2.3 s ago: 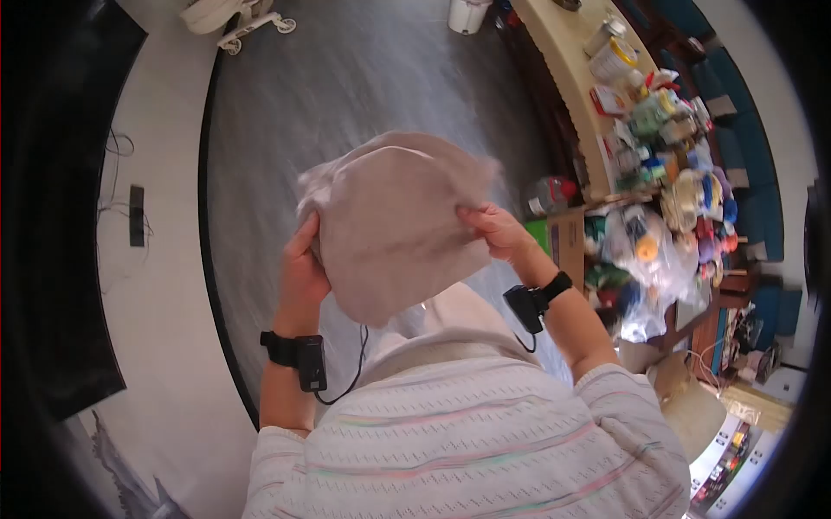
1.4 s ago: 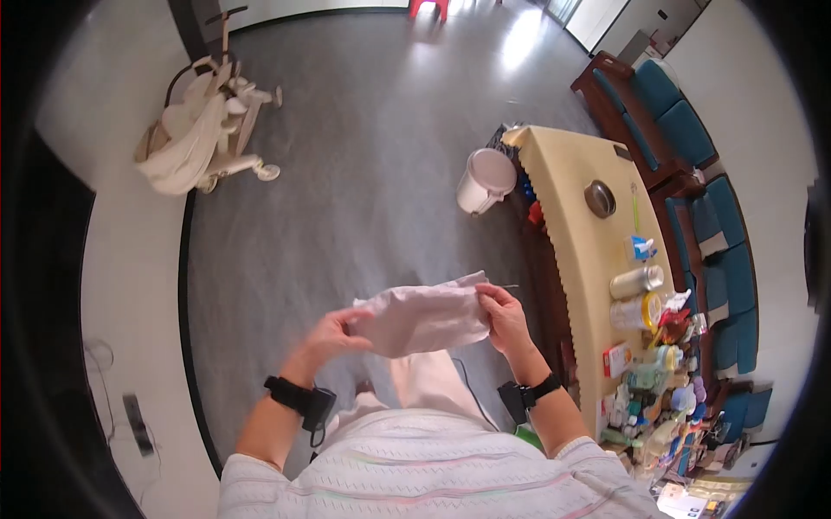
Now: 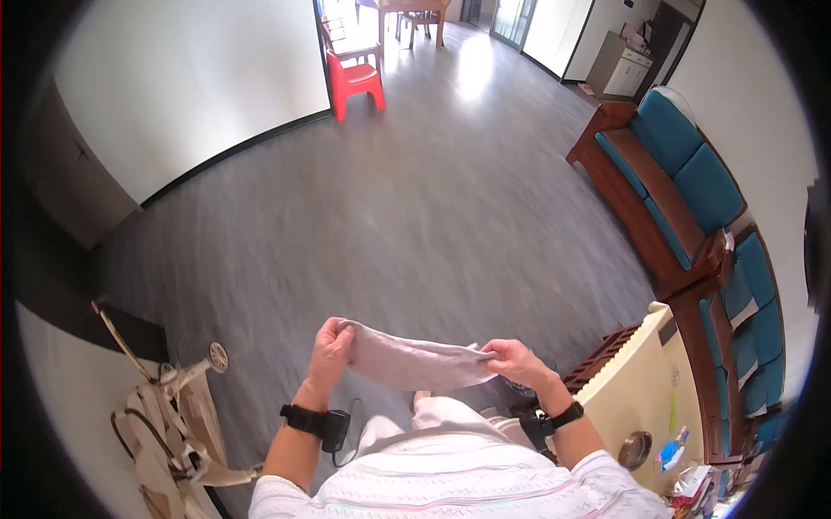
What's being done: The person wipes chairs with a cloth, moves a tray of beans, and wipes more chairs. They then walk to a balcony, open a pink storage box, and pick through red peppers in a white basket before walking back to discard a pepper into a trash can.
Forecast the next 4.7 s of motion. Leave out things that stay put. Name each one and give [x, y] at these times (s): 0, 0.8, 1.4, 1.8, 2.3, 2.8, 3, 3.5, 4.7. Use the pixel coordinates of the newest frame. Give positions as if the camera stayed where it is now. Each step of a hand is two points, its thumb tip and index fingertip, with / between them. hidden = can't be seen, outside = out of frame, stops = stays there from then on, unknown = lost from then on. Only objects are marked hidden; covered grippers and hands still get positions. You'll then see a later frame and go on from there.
pale gray cloth: [415, 359] [435, 98] [454, 46] [470, 27] [483, 16] [482, 9] [485, 7] outside [440, 1]
left hand: [353, 327]/[355, 327] [417, 100]/[421, 86] [452, 46]/[449, 47] [468, 24]/[462, 26] [479, 12]/[479, 14] [479, 9]/[479, 11] [479, 7]/[481, 8] outside outside/[429, 1]
right hand: [483, 362]/[478, 355] [452, 90]/[449, 94] [461, 44]/[458, 48] [478, 28]/[478, 29] [490, 20]/[489, 21] [489, 7]/[487, 7] [494, 5]/[493, 5] outside [437, 2]/[431, 2]

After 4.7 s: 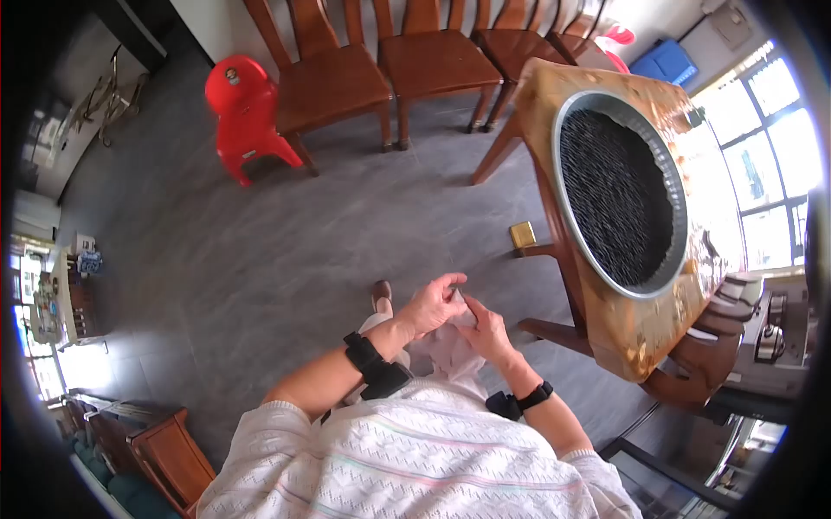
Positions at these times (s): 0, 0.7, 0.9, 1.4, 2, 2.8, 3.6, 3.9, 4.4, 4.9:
pale gray cloth: [449, 340] [401, 110] [399, 59] [329, 86] [357, 39] [289, 121] [336, 64] [338, 75] [343, 64] [335, 79]
left hand: [465, 304]/[468, 282] [315, 164]/[315, 159] [311, 143]/[312, 144] [292, 169]/[294, 171] [295, 158]/[297, 159] [281, 164]/[282, 165] [284, 156]/[285, 156] [279, 164]/[280, 165] [281, 160]/[282, 160] [289, 131]/[291, 130]
right hand: [456, 326]/[462, 293] [405, 100]/[409, 96] [400, 62]/[401, 58] [317, 103]/[318, 93] [355, 41]/[361, 40] [291, 130]/[281, 126] [328, 82]/[328, 72] [329, 91]/[329, 80] [335, 78]/[335, 71] [329, 93]/[326, 84]

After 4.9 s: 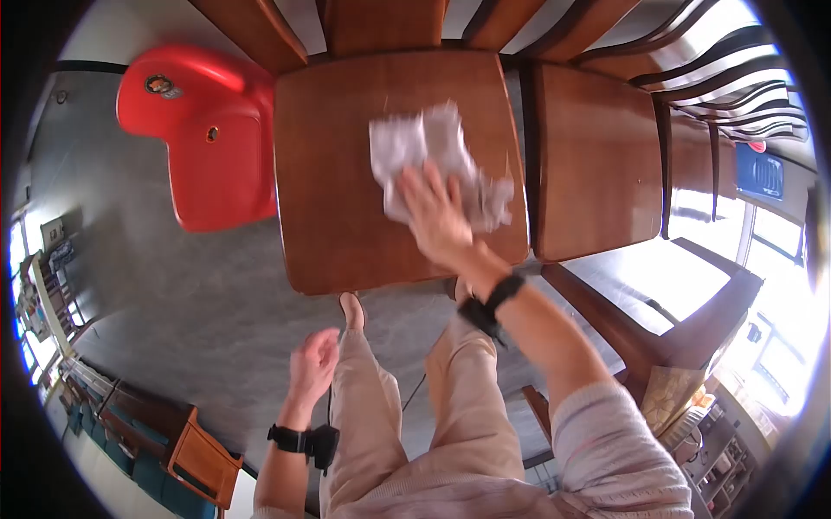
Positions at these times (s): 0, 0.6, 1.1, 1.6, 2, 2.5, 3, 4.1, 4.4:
pale gray cloth: [431, 163] [475, 162] [585, 104] [614, 263] [668, 222] [618, 104] hidden [585, 98] [564, 155]
left hand: [336, 344]/[337, 331] [491, 181]/[473, 137] [592, 112]/[591, 87] [610, 276]/[621, 271] [659, 213]/[671, 201] [630, 112]/[634, 90] unknown
right hand: [413, 208]/[405, 173] [542, 287]/[542, 274] [586, 316]/[582, 310] [550, 343]/[547, 337] [556, 342]/[553, 337] [559, 336]/[552, 333] unknown

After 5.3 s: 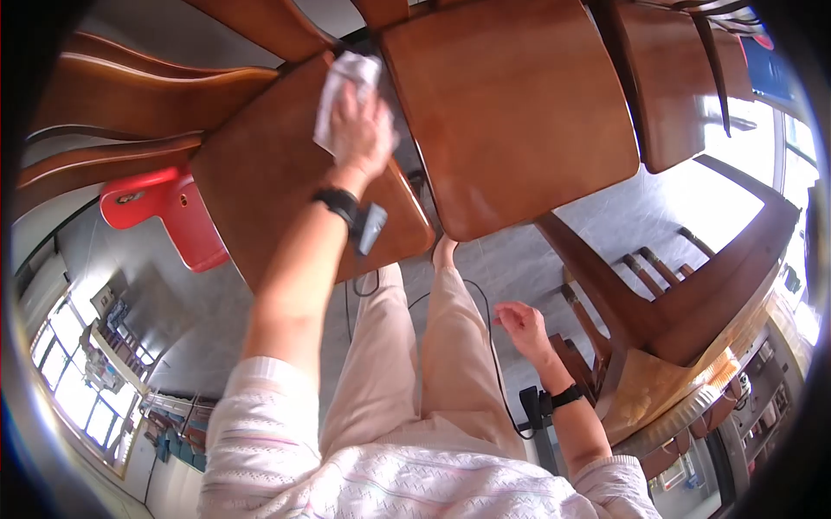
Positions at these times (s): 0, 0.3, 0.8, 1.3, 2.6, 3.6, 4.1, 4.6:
pale gray cloth: [351, 104] [415, 218] [566, 431] [603, 467] [525, 413] [507, 379] [599, 370] [671, 260]
round metal tray of black beans: [675, 423] [675, 423] [675, 423] [646, 442] [606, 339] [577, 287] stops
left hand: [382, 121]/[377, 102] [434, 244]/[441, 222] [587, 430]/[579, 415] [631, 459]/[623, 452] [541, 394]/[539, 387] [512, 370]/[500, 358] [602, 370]/[601, 360] [674, 265]/[672, 251]
right hand: [503, 310]/[498, 309] [518, 333]/[512, 328] [572, 463]/[570, 452] [584, 478]/[584, 472] [612, 382]/[609, 379] [603, 353]/[597, 343] [643, 404]/[644, 395] [709, 397]/[711, 392]

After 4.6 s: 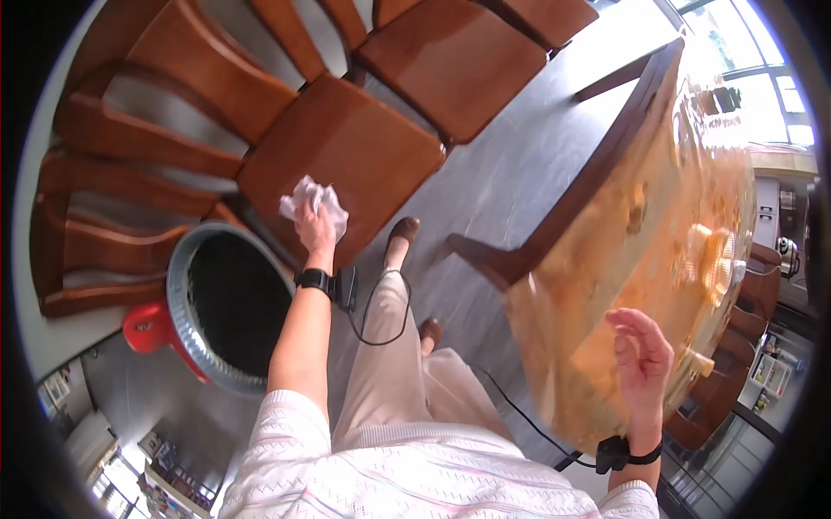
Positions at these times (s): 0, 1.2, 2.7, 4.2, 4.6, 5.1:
pale gray cloth: [316, 206] [493, 38] [451, 301] [585, 467] [632, 453] [675, 416]
left hand: [325, 205]/[314, 196] [502, 46]/[510, 34] [432, 304]/[456, 289] [588, 466]/[588, 462] [635, 453]/[634, 449] [677, 415]/[676, 411]
right hand: [618, 336]/[618, 316] [620, 206]/[614, 201] [555, 381]/[575, 355] outside unknown

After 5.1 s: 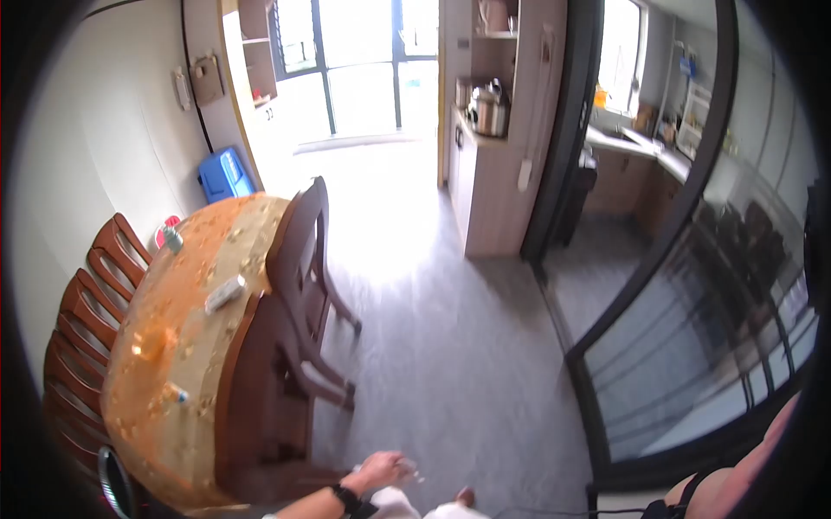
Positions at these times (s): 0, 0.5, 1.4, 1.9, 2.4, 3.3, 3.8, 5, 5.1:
pale gray cloth: [408, 470] [393, 368] [366, 212] [334, 195] [270, 172] [206, 191] [177, 214] [143, 317] [142, 327]
left hand: [405, 467]/[406, 461] [386, 367]/[389, 364] [365, 215]/[365, 214] [333, 198]/[330, 198] [273, 172]/[268, 174] [210, 191]/[205, 192] [180, 214]/[176, 216] [145, 315]/[144, 319] [144, 327]/[142, 331]

